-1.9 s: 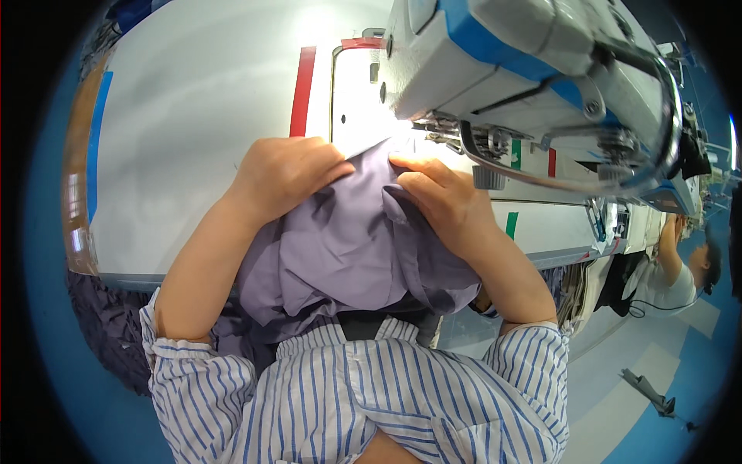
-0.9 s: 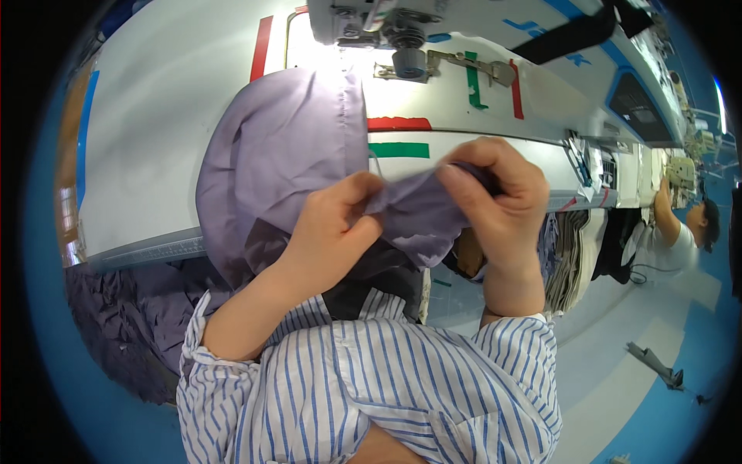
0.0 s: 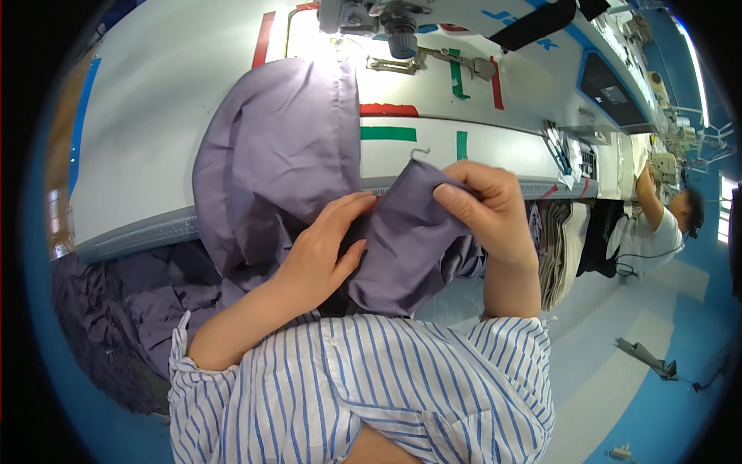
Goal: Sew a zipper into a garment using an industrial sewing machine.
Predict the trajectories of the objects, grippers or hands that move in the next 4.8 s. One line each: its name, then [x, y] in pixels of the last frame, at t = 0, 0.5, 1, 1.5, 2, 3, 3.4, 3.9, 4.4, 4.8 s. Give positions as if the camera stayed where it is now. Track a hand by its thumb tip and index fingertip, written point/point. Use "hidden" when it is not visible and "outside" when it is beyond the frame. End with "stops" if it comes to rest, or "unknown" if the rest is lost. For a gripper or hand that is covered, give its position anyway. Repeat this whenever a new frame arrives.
purple garment with zipper: [313, 180] [299, 178] [300, 180] [296, 178] [309, 189] [316, 199] [314, 203] [317, 211] [316, 212] [322, 208]
left hand: [363, 250]/[374, 208] [365, 226]/[369, 192] [353, 233]/[359, 207] [348, 215]/[357, 191] [323, 125]/[346, 113] [316, 156]/[333, 130] [317, 153]/[331, 130] [308, 165]/[331, 135] [309, 163]/[332, 133] [306, 154]/[328, 123]
right hand: [434, 194]/[426, 195] [377, 224]/[374, 208] [370, 224]/[370, 199] [387, 205]/[392, 193] [365, 160]/[372, 148] [352, 116]/[353, 108] [354, 116]/[352, 107] [358, 124]/[358, 113] [368, 114]/[351, 99] [369, 108]/[355, 93]

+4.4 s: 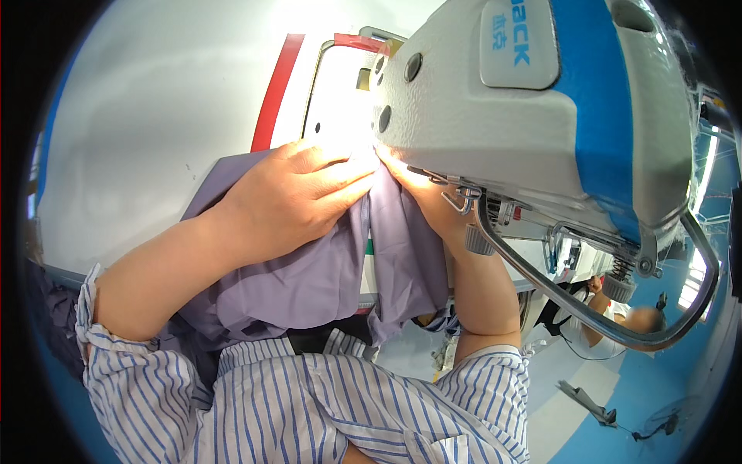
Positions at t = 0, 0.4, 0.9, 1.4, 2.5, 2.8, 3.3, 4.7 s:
purple garment with zipper: [325, 255] [330, 251] [329, 244] [322, 239] [278, 219] [296, 202] [308, 215] [341, 217]
left hand: [330, 204]/[365, 180] [328, 192]/[363, 168] [323, 184]/[357, 162] [321, 173]/[357, 153] [225, 229]/[249, 181] [385, 311]/[370, 277] [355, 336]/[370, 308] [348, 275]/[368, 274]
right hand: [396, 159]/[384, 139] [396, 152]/[388, 132] [395, 145]/[392, 128] [398, 148]/[399, 132] [279, 359]/[257, 333] [456, 273]/[447, 272] [397, 279]/[395, 258] [366, 300]/[379, 302]

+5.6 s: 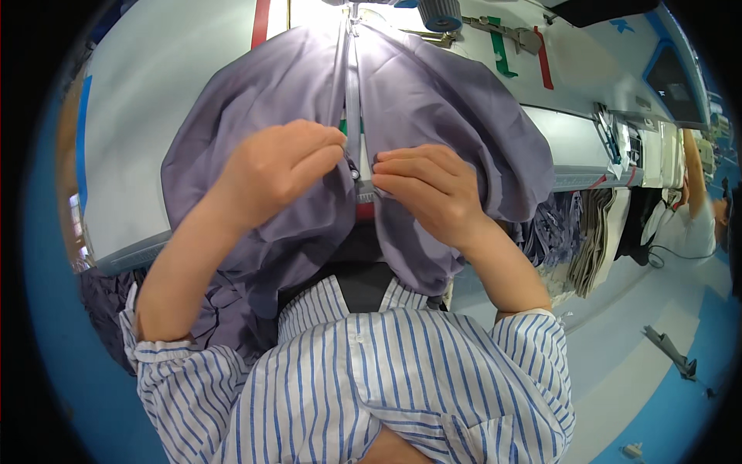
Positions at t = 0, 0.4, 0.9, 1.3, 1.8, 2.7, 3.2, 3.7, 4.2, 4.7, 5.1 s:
purple garment with zipper: [348, 157] [350, 152] [349, 161] [350, 159] [346, 159] [339, 150] [317, 156] [330, 157] [343, 162] [345, 158] [347, 157]
left hand: [322, 166]/[339, 150] [345, 174]/[351, 158] [337, 131]/[360, 74] [340, 130]/[355, 75] [338, 135]/[357, 90] [325, 115]/[342, 73] [290, 193]/[259, 108] [284, 178]/[274, 105] [367, 266]/[360, 231] [432, 283]/[437, 263] [430, 285]/[403, 286]
right hand: [389, 191]/[379, 178] [389, 201]/[380, 188] [390, 203]/[385, 192] [400, 201]/[394, 191] [397, 186]/[390, 174] [399, 158]/[388, 150] [390, 150]/[392, 135] [333, 277]/[328, 255] [398, 196]/[411, 151] [426, 176]/[436, 99] [416, 212]/[433, 210]

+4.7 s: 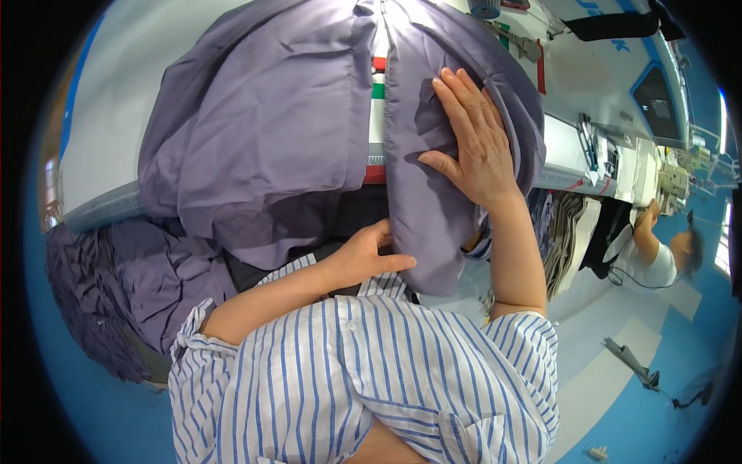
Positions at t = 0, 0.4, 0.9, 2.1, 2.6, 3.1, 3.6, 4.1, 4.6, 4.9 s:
purple garment with zipper: [342, 128] [343, 129] [349, 120] [356, 108] [357, 112] [356, 110] [351, 112] [349, 112] [347, 103] [347, 102]
left hand: [416, 265]/[419, 247] [411, 269]/[381, 271] [380, 190]/[398, 209] [361, 165]/[380, 144] [343, 100]/[360, 80] [346, 87]/[370, 73] [344, 86]/[373, 60] [343, 84]/[372, 57] [343, 77]/[373, 49] [342, 72]/[373, 44]
right hand: [422, 155]/[444, 82] [408, 189]/[427, 187] [403, 225]/[407, 223] [392, 168]/[391, 153] [388, 168]/[391, 155] [397, 170]/[396, 156] [394, 167]/[395, 153] [398, 163]/[397, 149] [398, 152]/[398, 140] [399, 149]/[398, 135]

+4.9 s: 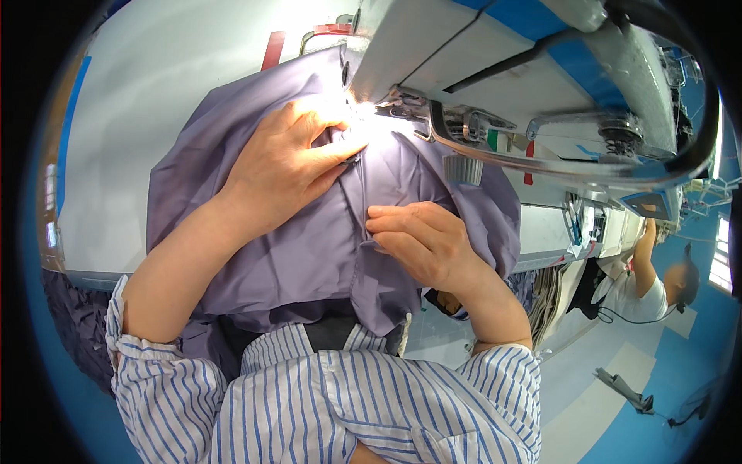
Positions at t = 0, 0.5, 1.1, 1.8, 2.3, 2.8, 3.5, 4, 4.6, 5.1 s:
purple garment with zipper: [334, 203] [334, 200] [333, 204] [333, 197] [340, 196] [334, 197] [346, 194] [351, 202] [357, 198] [354, 205]
left hand: [330, 166]/[359, 144] [326, 161]/[354, 141] [322, 172]/[349, 157] [324, 156]/[356, 135] [341, 228]/[363, 160] [271, 291]/[294, 270] [395, 326]/[385, 320] [384, 300]/[385, 300] [377, 255]/[403, 234] [328, 248]/[347, 233]
right hand: [382, 246]/[380, 236] [379, 232]/[381, 224] [379, 228]/[384, 222] [379, 212]/[384, 205] [385, 218]/[381, 195] [421, 285]/[422, 212] [418, 257]/[431, 247] [387, 291]/[402, 294] [377, 268]/[377, 245] [376, 271]/[373, 250]

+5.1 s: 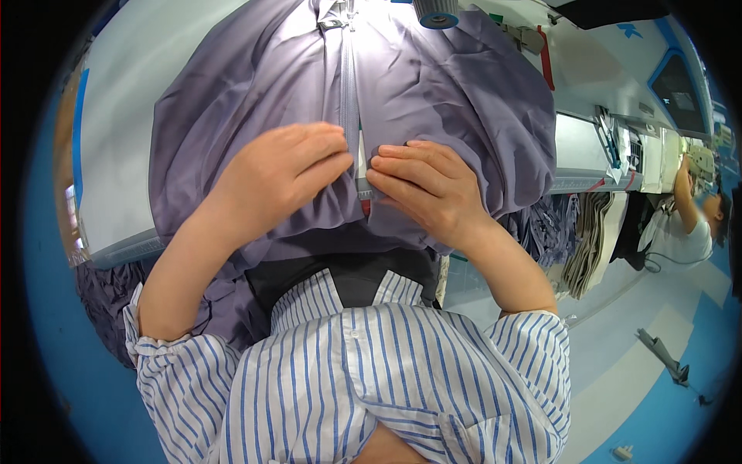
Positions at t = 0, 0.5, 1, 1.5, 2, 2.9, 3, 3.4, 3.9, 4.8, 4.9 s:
purple garment with zipper: [345, 128] [345, 128] [339, 113] [335, 105] [328, 92] [345, 128] [345, 127] [348, 131] [348, 129] [353, 119] [352, 118]
left hand: [322, 179]/[340, 157] [345, 190]/[353, 182] [349, 180]/[353, 173] [350, 166]/[354, 158] [350, 137]/[355, 129] [367, 245]/[345, 228] [370, 240]/[346, 219] [424, 263]/[416, 256] [420, 264]/[400, 259] [325, 176]/[346, 158] [327, 181]/[347, 162]
right hand: [386, 203]/[375, 176] [388, 195]/[378, 181] [386, 189]/[381, 175] [394, 177]/[384, 161] [398, 151]/[388, 138] [427, 206]/[430, 134] [427, 201]/[430, 137] [430, 177]/[434, 160] [402, 215]/[424, 212] [392, 210]/[381, 173] [393, 207]/[382, 173]

